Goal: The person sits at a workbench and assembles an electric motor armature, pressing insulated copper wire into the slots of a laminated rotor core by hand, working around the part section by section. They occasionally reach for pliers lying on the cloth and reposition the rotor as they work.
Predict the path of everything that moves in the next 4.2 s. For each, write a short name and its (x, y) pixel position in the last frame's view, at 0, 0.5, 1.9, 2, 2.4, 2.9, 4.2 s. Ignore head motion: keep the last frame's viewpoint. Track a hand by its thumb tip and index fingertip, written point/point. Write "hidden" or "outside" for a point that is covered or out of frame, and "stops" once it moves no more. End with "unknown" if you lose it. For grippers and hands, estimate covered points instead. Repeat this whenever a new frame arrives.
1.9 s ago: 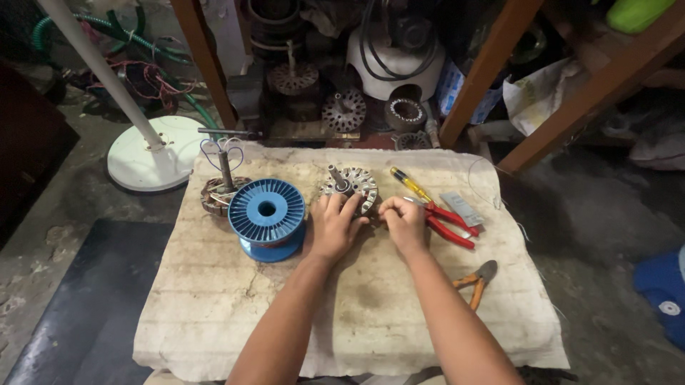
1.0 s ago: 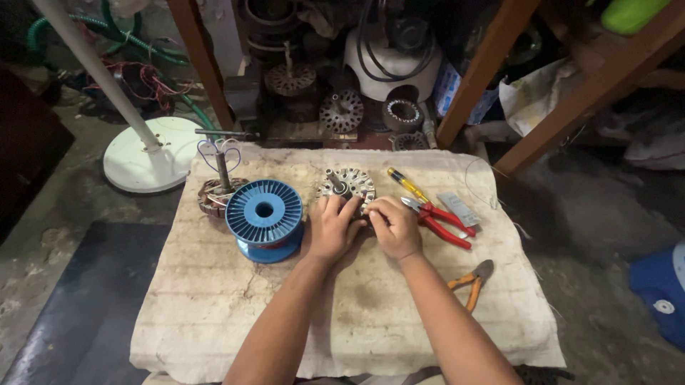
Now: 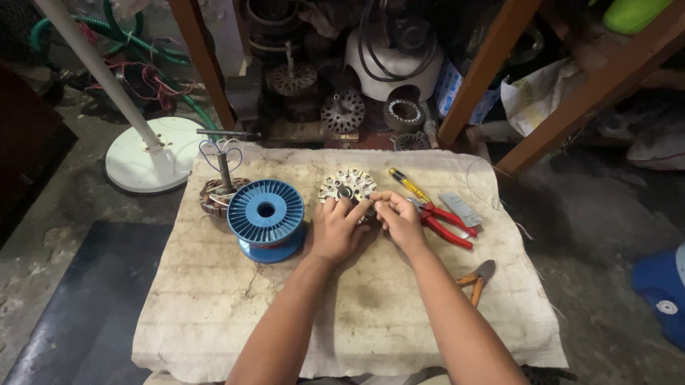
left hand: (366, 228)/(369, 202) (365, 229)/(372, 202) (361, 217)/(357, 193) (360, 215)/(355, 193) (356, 213)/(353, 194) (358, 214)/(354, 196) (362, 217)/(354, 192)
right hand: (378, 206)/(372, 201) (382, 201)/(384, 199) (373, 214)/(373, 211) (374, 215)/(374, 212) (367, 223)/(368, 217) (382, 210)/(385, 221) (388, 200)/(380, 193)

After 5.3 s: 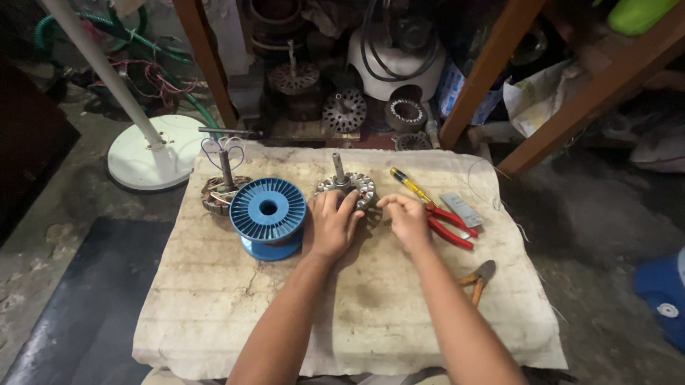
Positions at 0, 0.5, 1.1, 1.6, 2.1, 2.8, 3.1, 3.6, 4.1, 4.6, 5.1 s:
right hand: (387, 201)/(377, 202) (372, 218)/(368, 208) (374, 206)/(370, 203) (370, 192)/(364, 190) (377, 192)/(379, 192) (381, 197)/(379, 192) (375, 208)/(376, 204) (381, 207)/(375, 208) (374, 201)/(371, 199) (375, 203)/(376, 188) (378, 197)/(376, 192)

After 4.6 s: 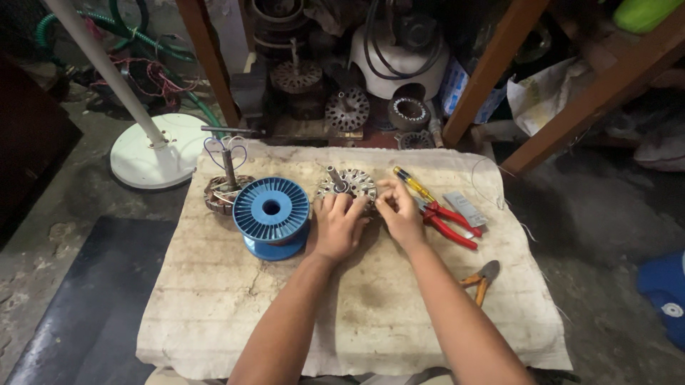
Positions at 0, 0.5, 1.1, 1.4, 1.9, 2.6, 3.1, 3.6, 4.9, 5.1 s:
blue plastic wire spool: (272, 217) (272, 217) (272, 217) (272, 217) (272, 217) (272, 217) (272, 217) (279, 214) (265, 252) (265, 252)
left hand: (365, 220)/(367, 198) (367, 222)/(367, 198) (366, 225)/(365, 194) (366, 224)/(363, 194) (366, 219)/(363, 192) (364, 208)/(358, 185) (367, 219)/(353, 205) (302, 259)/(301, 257) (431, 275)/(403, 287) (370, 359)/(342, 345)
right hand: (377, 202)/(378, 187) (381, 196)/(379, 191) (384, 197)/(381, 190) (381, 202)/(377, 194) (381, 216)/(378, 216) (379, 212)/(379, 213) (379, 198)/(381, 198) (365, 209)/(374, 204) (373, 199)/(380, 200) (372, 198)/(380, 201)

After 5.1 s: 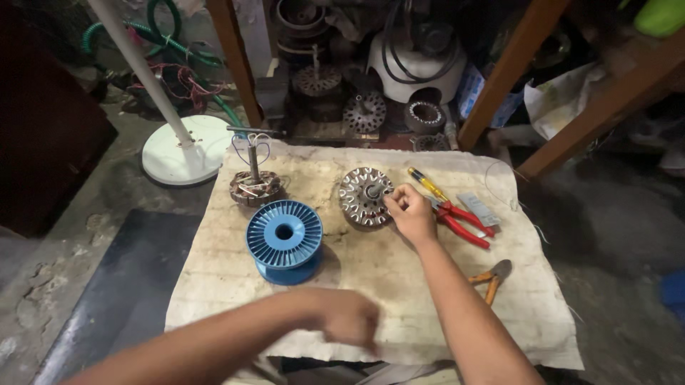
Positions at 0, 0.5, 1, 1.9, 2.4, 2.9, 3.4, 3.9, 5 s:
slotted rotor core with white insulation and shaft: (367, 198) (367, 198) (367, 198) (360, 198) (355, 191) (357, 194) (353, 199) (359, 201) (356, 192)
left hand: (380, 353)/(353, 338) (177, 156)/(175, 159) (466, 259)/(475, 248) (373, 233)/(372, 214) (372, 214)/(363, 194) (367, 215)/(371, 198) (368, 220)/(365, 205) (369, 232)/(374, 217) (370, 211)/(369, 190)
right hand: (387, 199)/(394, 202) (390, 196)/(399, 200) (390, 199)/(398, 201) (407, 197)/(414, 202) (400, 200)/(412, 185) (389, 203)/(387, 192) (387, 214)/(386, 219) (385, 208)/(387, 212) (387, 209)/(386, 199)

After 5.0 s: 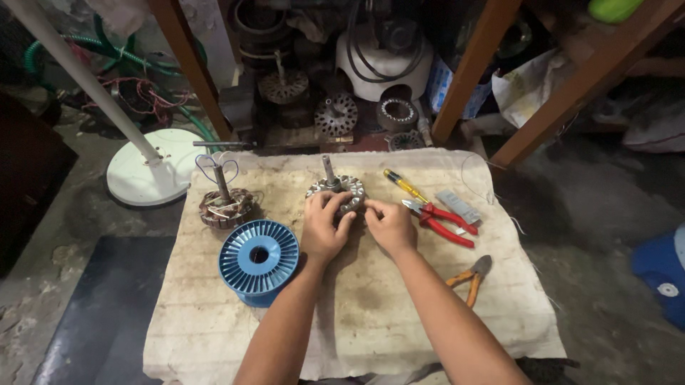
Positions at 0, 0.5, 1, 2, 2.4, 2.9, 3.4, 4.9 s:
right hand: (368, 210)/(367, 200) (365, 215)/(360, 210) (365, 214)/(362, 214) (367, 217)/(362, 213) (366, 218)/(359, 215) (369, 209)/(362, 207) (370, 208)/(362, 201) (374, 206)/(372, 199)

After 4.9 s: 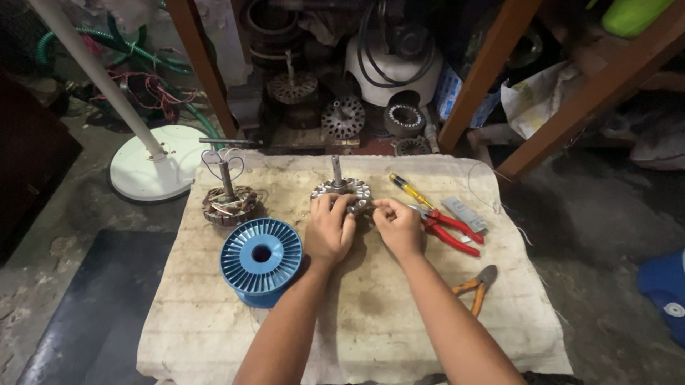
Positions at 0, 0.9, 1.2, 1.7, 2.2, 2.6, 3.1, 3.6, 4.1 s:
right hand: (377, 211)/(375, 204) (377, 211)/(373, 204) (369, 220)/(365, 214) (368, 220)/(360, 216) (372, 214)/(366, 214) (373, 215)/(366, 215) (380, 213)/(371, 210) (376, 209)/(365, 199) (372, 212)/(370, 190)

